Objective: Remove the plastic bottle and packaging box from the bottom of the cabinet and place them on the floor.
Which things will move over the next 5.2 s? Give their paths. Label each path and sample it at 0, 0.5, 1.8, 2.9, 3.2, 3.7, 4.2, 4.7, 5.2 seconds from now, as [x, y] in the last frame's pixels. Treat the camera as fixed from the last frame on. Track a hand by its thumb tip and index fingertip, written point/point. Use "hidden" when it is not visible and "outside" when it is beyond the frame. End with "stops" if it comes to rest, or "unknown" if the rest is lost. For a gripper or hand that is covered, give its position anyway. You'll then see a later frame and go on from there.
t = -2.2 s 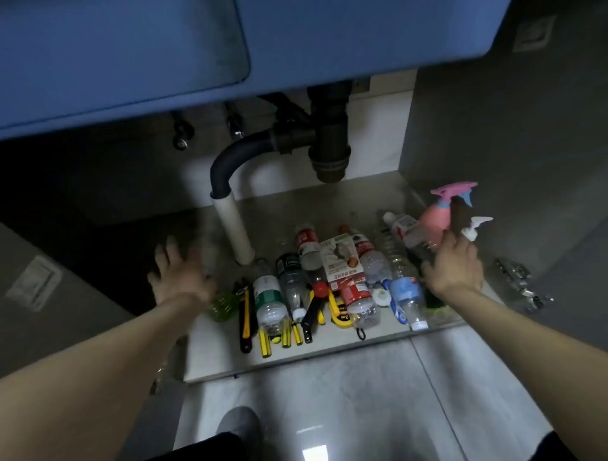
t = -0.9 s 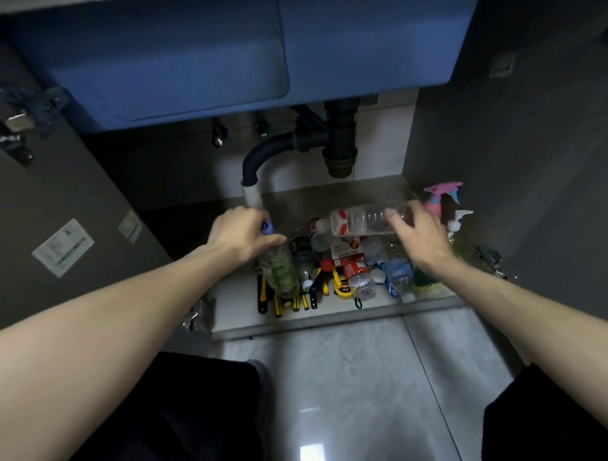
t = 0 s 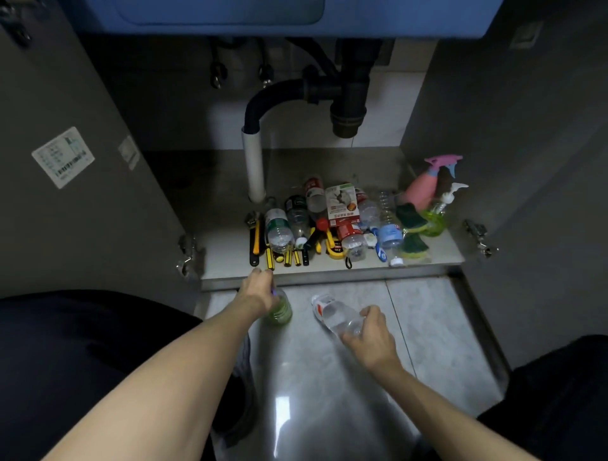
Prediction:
white-capped bottle with white and orange label: [338, 318] [313, 348] stops
green-capped bottle with green and white label: [276, 226] [276, 226] [302, 201] [362, 324] [355, 327] stops
red and white packaging box: [342, 203] [342, 203] [376, 201] [375, 419] stops
red-capped bottle with red and white label: [350, 233] [350, 233] [350, 233] [350, 233] [350, 233] [349, 223] [386, 243] [413, 272] [383, 342]
red-capped bottle with red and white label: [314, 194] [314, 194] [314, 194] [314, 194] [314, 194] [314, 194] [315, 194] [316, 199] [351, 245]
left hand: [275, 295]/[271, 287] [283, 285]/[273, 280] [307, 225]/[289, 202] [340, 320]/[339, 299] [332, 276]/[335, 266] [321, 225]/[313, 216] [339, 223]/[312, 203] [316, 204]/[301, 199] [310, 221]/[312, 241]
right hand: [341, 330]/[360, 319] [329, 325]/[338, 321] [395, 211]/[394, 214] [407, 350]/[400, 343] [388, 273]/[384, 278] [347, 244]/[370, 238] [413, 252]/[416, 248] [465, 272]/[454, 276] [418, 306]/[423, 337]

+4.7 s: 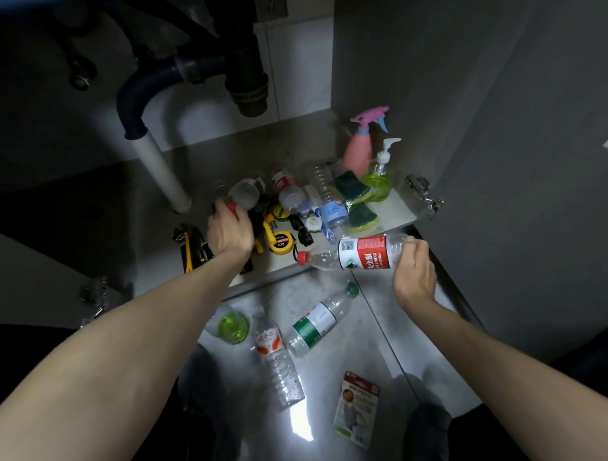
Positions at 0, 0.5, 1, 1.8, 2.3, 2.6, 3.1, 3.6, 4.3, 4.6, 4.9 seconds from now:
red-capped bottle with red and white label: [359, 253] [349, 331] [350, 354] stops
red-capped bottle with red and white label: [244, 194] [291, 240] [303, 287] [311, 277] stops
red-capped bottle with red and white label: [285, 185] [285, 185] [285, 185] [285, 185] [292, 179] [291, 188] [310, 209] [280, 305] [284, 361] stops
clear bottle with light blue label: [330, 202] [330, 202] [330, 202] [327, 199] [378, 234] [391, 267] [379, 303] [383, 323] stops
claw hammer with black handle: [250, 237] [250, 237] [250, 237] [250, 237] [250, 237] [250, 237] [250, 237] [250, 237] [250, 237] [248, 228] [268, 219]
left hand: [236, 204]/[220, 202] [226, 230]/[237, 251] [275, 303]/[273, 305] [279, 195]/[273, 189] [303, 204]/[293, 192] [292, 205]/[279, 188] [305, 227]/[296, 210] [280, 340]/[268, 310] [257, 332]/[259, 336] [195, 263]/[203, 267] [183, 249]/[190, 256]
right hand: [410, 240]/[402, 245] [374, 285]/[387, 314] [373, 289]/[376, 289] [327, 223]/[344, 198] [374, 260]/[389, 234] [387, 293]/[402, 268] [383, 302]/[392, 302] [366, 295]/[372, 290] [287, 257]/[286, 265] [245, 239]/[248, 247] [264, 223]/[265, 235]

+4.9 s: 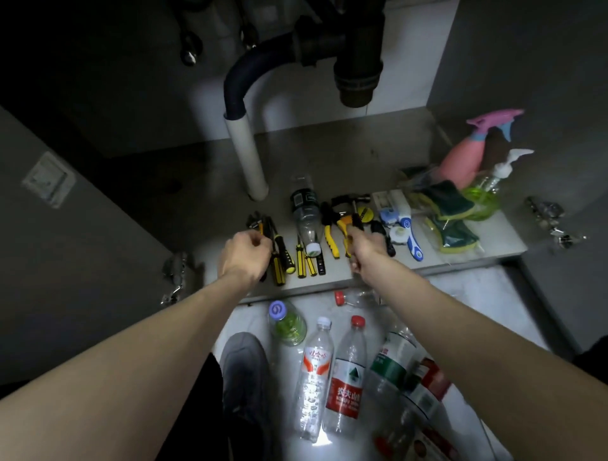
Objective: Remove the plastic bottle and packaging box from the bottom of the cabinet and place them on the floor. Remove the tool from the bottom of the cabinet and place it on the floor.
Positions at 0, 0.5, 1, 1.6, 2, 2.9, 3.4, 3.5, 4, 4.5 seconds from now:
white-capped bottle with dark green label: [306, 210] [304, 202] [310, 182] [377, 325] [371, 351] stops
claw hammer with black handle: [357, 223] [424, 236] [432, 274] [468, 359] [422, 398] outside outside stops
adjustable wrench with black and yellow handle: [255, 226] [255, 226] [255, 226] [255, 226] [255, 226] [255, 226] [255, 226] [255, 226] [255, 226] [257, 240]
large screwdriver with black and yellow grip: [282, 251] [282, 251] [282, 251] [282, 251] [282, 251] [282, 251] [282, 251] [282, 251] [281, 252] [302, 242]
left hand: [264, 240]/[269, 249] [323, 224]/[293, 211] [330, 204]/[311, 205] [391, 386]/[360, 335] [328, 387]/[330, 391] [298, 398]/[291, 403] [250, 294]/[247, 304] [242, 286]/[233, 291] [240, 261]/[240, 263] [266, 254]/[251, 261]
right hand: [349, 227]/[347, 239] [408, 267]/[413, 289] [430, 308]/[450, 332] [481, 411]/[490, 427] [435, 447]/outside outside [332, 303]/[332, 313] [322, 287]/[322, 296] [257, 250]/[283, 236] [297, 231]/[299, 240]

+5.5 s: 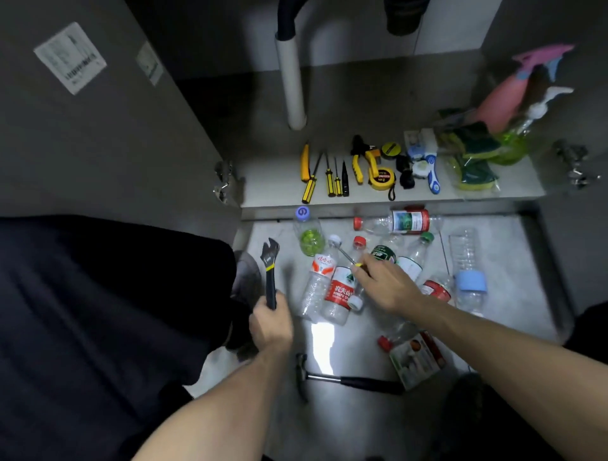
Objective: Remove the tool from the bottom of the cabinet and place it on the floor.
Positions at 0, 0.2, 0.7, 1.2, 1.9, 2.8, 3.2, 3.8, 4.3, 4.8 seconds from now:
adjustable wrench with black and yellow handle: [270, 276] [276, 281] [281, 275] [285, 292] stops
large screwdriver with black and yellow grip: [357, 264] [360, 302] [447, 285] [446, 328] [450, 348] stops
yellow utility knife: [305, 162] [305, 162] [305, 162] [305, 162] [305, 162] [295, 130] [398, 170] [365, 330] [377, 324] [365, 330]
yellow and black striped screwdriver: [330, 180] [330, 180] [330, 180] [330, 180] [330, 180] [359, 183] [436, 270] [483, 392] [487, 347] [483, 353]
left hand: [277, 294]/[282, 309] [283, 293]/[278, 305] [294, 286]/[291, 289] [342, 288]/[342, 287] [317, 156]/[314, 158] [294, 147]/[291, 152] [390, 181]/[379, 186] [354, 343]/[350, 339] [366, 338]/[366, 331] [355, 209]/[353, 216]
right hand: [352, 264]/[359, 274] [351, 303]/[359, 306] [440, 285]/[448, 296] [441, 329]/[453, 333] [370, 179]/[363, 182] [353, 200]/[359, 204] [415, 282]/[424, 285] [471, 407]/[472, 416] [485, 376]/[490, 370] [427, 243]/[419, 237]

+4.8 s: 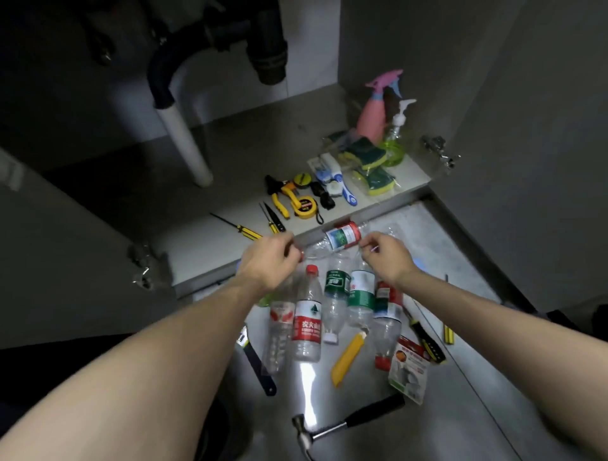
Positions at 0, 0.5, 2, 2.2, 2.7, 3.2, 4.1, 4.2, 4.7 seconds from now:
yellow and black striped screwdriver: [245, 231] [250, 235] [380, 249] [386, 250] [381, 257] stops
small yellow and black screwdriver: [272, 224] [270, 223] [450, 289] [440, 278] [433, 282] [426, 285] stops
yellow-handled pliers: [280, 195] [280, 195] [280, 195] [280, 195] [280, 195] [280, 195] [284, 178] [294, 177] [358, 250]
left hand: [294, 245]/[294, 252] [246, 222]/[236, 236] [382, 254]/[376, 250] [387, 256]/[383, 252] [380, 242]/[380, 245] [309, 200]/[310, 200] [272, 206]/[264, 212] [275, 212]/[266, 211] [298, 190]/[305, 182]
right hand: [368, 251]/[359, 248] [269, 226]/[277, 224] [448, 290]/[448, 296] [434, 279]/[439, 280] [430, 269]/[425, 268] [374, 233]/[368, 235] [283, 187]/[297, 180] [295, 187]/[301, 192] [355, 239]/[352, 252]

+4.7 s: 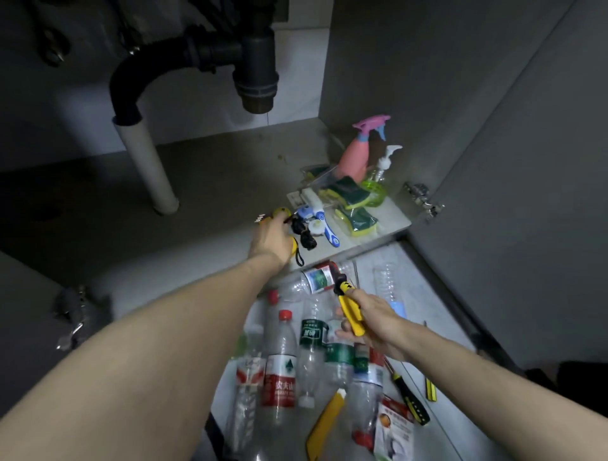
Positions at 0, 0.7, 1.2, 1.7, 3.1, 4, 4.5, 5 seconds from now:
black tester pen: hidden hidden [311, 346] [270, 325] [261, 322] stops
yellow-handled pliers: [350, 305] [469, 452] [439, 361] [437, 355] [442, 368] stops
yellow tape measure: [291, 246] [291, 246] [291, 246] [291, 246] [301, 247] [358, 318] [446, 423] outside
hex key set in orange holder: [261, 220] [261, 220] [261, 220] [261, 220] [266, 221] [251, 228] [331, 332] [424, 454]
left hand: [281, 229]/[288, 220] [370, 377]/[365, 392] [318, 356]/[317, 349] [289, 345]/[274, 328] [266, 223]/[258, 217] [253, 236]/[250, 222] [350, 358]/[340, 354] outside/[435, 452]
right hand: [344, 290]/[339, 304] [462, 431]/[462, 458] [445, 373]/[451, 374] [430, 352]/[433, 338] [289, 259]/[301, 238] [342, 329]/[357, 312] [431, 423]/[452, 434] outside

